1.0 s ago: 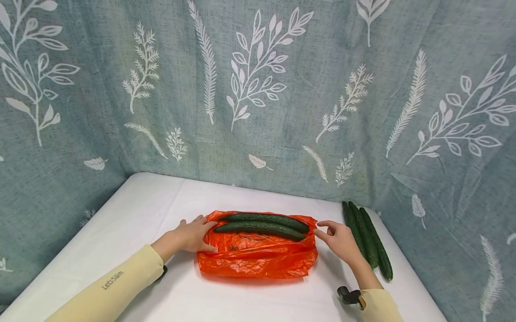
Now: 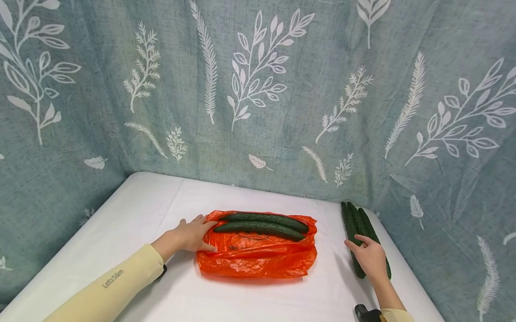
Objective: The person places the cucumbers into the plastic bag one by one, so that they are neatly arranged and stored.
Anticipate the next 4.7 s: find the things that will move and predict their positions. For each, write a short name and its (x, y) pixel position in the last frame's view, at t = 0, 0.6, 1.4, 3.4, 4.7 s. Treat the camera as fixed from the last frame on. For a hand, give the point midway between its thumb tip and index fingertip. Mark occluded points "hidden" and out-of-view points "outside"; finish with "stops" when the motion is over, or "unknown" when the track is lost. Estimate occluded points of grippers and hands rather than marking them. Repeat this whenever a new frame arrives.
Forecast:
dark green cucumber: (352, 238) (352, 238) (348, 237) (346, 238) (312, 222)
right hand: (352, 236) (360, 242) (357, 242) (353, 243) (331, 230)

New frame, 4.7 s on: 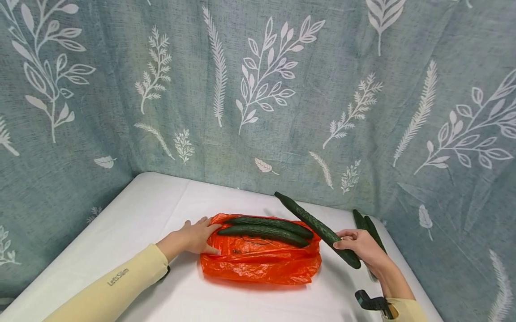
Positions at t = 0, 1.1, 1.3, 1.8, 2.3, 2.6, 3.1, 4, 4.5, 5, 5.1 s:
dark green cucumber: (318, 228) (284, 239) (278, 240) (268, 240) (265, 240) (265, 242) stops
right hand: (337, 237) (311, 245) (312, 242) (295, 239) (293, 239) (293, 241) (296, 245) (313, 246) (315, 251) (315, 247) (316, 246)

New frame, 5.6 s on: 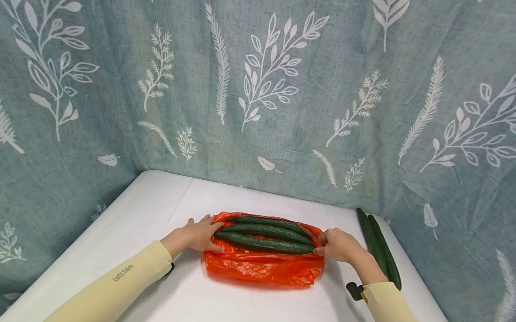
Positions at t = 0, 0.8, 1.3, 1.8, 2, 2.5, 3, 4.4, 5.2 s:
right hand: (321, 248) (322, 247) (318, 240) (325, 236) (333, 233) (357, 233) (377, 237) (381, 251) (371, 247)

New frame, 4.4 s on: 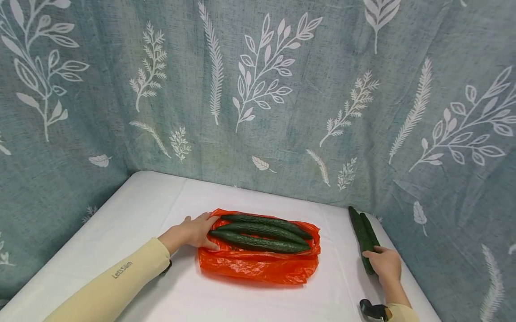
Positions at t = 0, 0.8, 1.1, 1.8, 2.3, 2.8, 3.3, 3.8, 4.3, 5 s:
dark green cucumber: (363, 239) (356, 238) (356, 238) (356, 238) (357, 240) (356, 239) (349, 237) (345, 236) (336, 229) (316, 223)
right hand: (373, 248) (363, 244) (363, 246) (362, 247) (363, 247) (362, 247) (358, 243) (355, 241) (349, 236) (334, 231)

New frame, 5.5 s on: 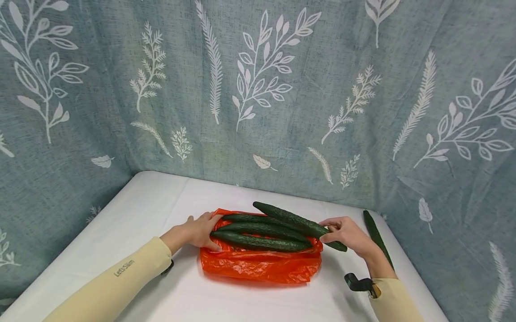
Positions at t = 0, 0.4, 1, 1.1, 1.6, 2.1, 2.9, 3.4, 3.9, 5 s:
dark green cucumber: (301, 224) (286, 224) (272, 223) (270, 223) stops
right hand: (323, 230) (311, 227) (298, 224) (297, 224) (294, 223) (293, 222) (295, 218) (308, 218) (327, 219) (369, 229)

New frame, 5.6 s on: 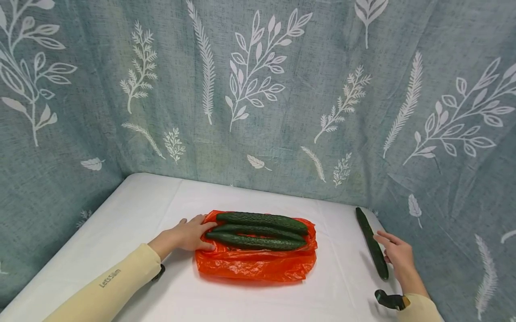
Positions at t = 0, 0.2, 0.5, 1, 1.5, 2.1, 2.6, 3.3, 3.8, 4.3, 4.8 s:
dark green cucumber: (373, 243) (373, 243) (373, 243) (373, 243) (374, 244) (374, 244) (376, 245) (375, 241) (370, 233) (363, 227) (351, 219)
right hand: (378, 231) (382, 233) (382, 239) (377, 245) (377, 246) (378, 248) (381, 249) (380, 244) (377, 236) (371, 229) (360, 222)

